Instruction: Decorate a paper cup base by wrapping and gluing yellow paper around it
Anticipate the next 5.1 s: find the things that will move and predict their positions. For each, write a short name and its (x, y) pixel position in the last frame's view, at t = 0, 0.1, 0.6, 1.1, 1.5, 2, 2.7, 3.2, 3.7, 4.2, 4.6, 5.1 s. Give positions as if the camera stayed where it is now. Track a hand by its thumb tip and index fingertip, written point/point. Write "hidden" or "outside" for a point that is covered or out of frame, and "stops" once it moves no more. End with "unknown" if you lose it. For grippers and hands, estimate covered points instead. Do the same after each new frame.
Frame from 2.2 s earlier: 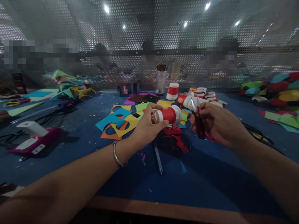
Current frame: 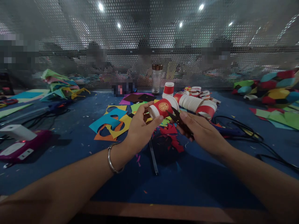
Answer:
red and white paper cup: (164, 108) (164, 107) (165, 107) (165, 107) (165, 108) (166, 108) (172, 109) (172, 109) stops
small dark snips: (180, 122) (179, 122) (175, 125) (176, 126) (176, 127) (178, 126) (179, 125) (179, 128) (176, 127) stops
left hand: (164, 116)/(154, 105) (165, 117)/(154, 105) (167, 117)/(154, 104) (168, 118)/(152, 108) (165, 120)/(154, 108) (164, 120)/(154, 107) (167, 125)/(160, 111) (169, 119)/(158, 110) (170, 119)/(158, 112) (170, 120)/(160, 113) (168, 118)/(158, 112) (171, 117)/(163, 113)
right hand: (178, 110)/(182, 131) (177, 111)/(182, 132) (169, 119)/(176, 132) (169, 120)/(173, 132) (168, 121)/(175, 134) (169, 119)/(170, 131) (171, 116)/(171, 130) (173, 115)/(172, 129) (172, 115)/(175, 129) (171, 116)/(176, 129) stops

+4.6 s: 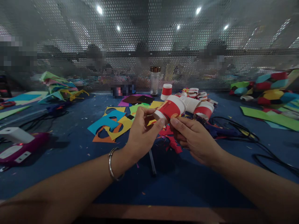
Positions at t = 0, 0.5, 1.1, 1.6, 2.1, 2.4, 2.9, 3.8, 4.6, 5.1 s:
left hand: (165, 119)/(156, 114) (169, 118)/(161, 115) (169, 123)/(162, 112) (164, 113)/(159, 108) (165, 114)/(165, 112) (165, 115)/(166, 114) (166, 116)/(166, 119) (167, 119)/(164, 109) (168, 124)/(167, 109) (171, 122)/(162, 107)

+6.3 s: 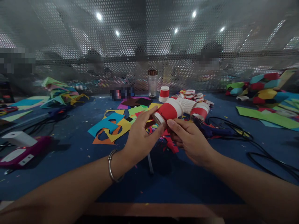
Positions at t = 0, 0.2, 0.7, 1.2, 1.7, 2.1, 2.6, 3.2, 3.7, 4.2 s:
red and white paper cup: (169, 111) (168, 110) (168, 111) (169, 110) (162, 107) (166, 109) stops
left hand: (165, 123)/(160, 109) (161, 116)/(157, 111) (165, 119)/(159, 117) (166, 125)/(158, 113) (159, 117)/(152, 109) (162, 122)/(155, 110) (164, 125)/(157, 115) (164, 125)/(156, 115) (162, 120)/(156, 112) (161, 118)/(156, 114)

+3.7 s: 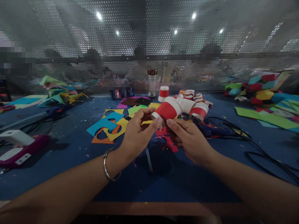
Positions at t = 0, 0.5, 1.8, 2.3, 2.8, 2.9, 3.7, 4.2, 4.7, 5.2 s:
left hand: (162, 119)/(156, 112) (161, 117)/(156, 114) (164, 122)/(158, 117) (164, 122)/(155, 115) (165, 125)/(154, 114) (165, 125)/(155, 115) (164, 122)/(155, 117) stops

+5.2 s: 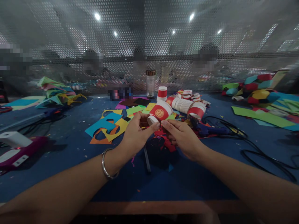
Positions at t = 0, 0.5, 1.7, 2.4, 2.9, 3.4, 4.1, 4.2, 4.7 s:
red and white paper cup: (160, 112) (160, 120) (171, 106) (167, 105) (164, 105) stops
small dark snips: (165, 129) (170, 121) (187, 108) (187, 105) (165, 117) stops
round white paper cup base: hidden (151, 119) (164, 104) (159, 107) (159, 115) (154, 116) stops
left hand: (161, 123)/(151, 118) (158, 120)/(148, 115) (170, 105)/(162, 100) (167, 111)/(160, 100) (161, 119)/(157, 108) (160, 118)/(154, 107) (162, 121)/(161, 110) stops
right hand: (158, 120)/(165, 132) (164, 112)/(170, 125) (178, 108)/(183, 112) (177, 106)/(182, 110) (162, 118)/(164, 122) (161, 124)/(165, 121) (161, 124)/(168, 127) (161, 124)/(168, 128) (162, 124)/(170, 129)

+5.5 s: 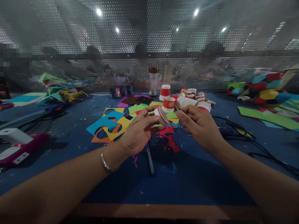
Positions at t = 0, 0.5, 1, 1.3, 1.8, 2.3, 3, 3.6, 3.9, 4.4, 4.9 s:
small dark snips: (179, 110) (175, 112) (170, 120) (169, 121) (168, 122) (169, 121) (169, 122) (170, 121) (171, 122) (172, 121) (176, 118)
round white paper cup base: (161, 116) (163, 120) (158, 117) (157, 119) (157, 119) (157, 118) (157, 118) (156, 123) (161, 133) (158, 134) (161, 136)
left hand: (161, 116)/(160, 109) (166, 122)/(165, 110) (160, 125)/(162, 110) (158, 128)/(163, 115) (158, 129)/(163, 116) (158, 127)/(162, 115) (161, 126)/(162, 112) (158, 120)/(160, 120) (165, 125)/(163, 133) (166, 133)/(162, 134) (175, 134)/(162, 134)
right hand: (174, 111)/(179, 120) (170, 115)/(174, 121) (165, 122)/(171, 130) (164, 124)/(173, 132) (163, 126)/(173, 133) (164, 125)/(173, 132) (161, 129)/(172, 136) (163, 127)/(170, 129) (163, 130)/(169, 128) (161, 131)/(169, 134) (166, 130)/(173, 131)

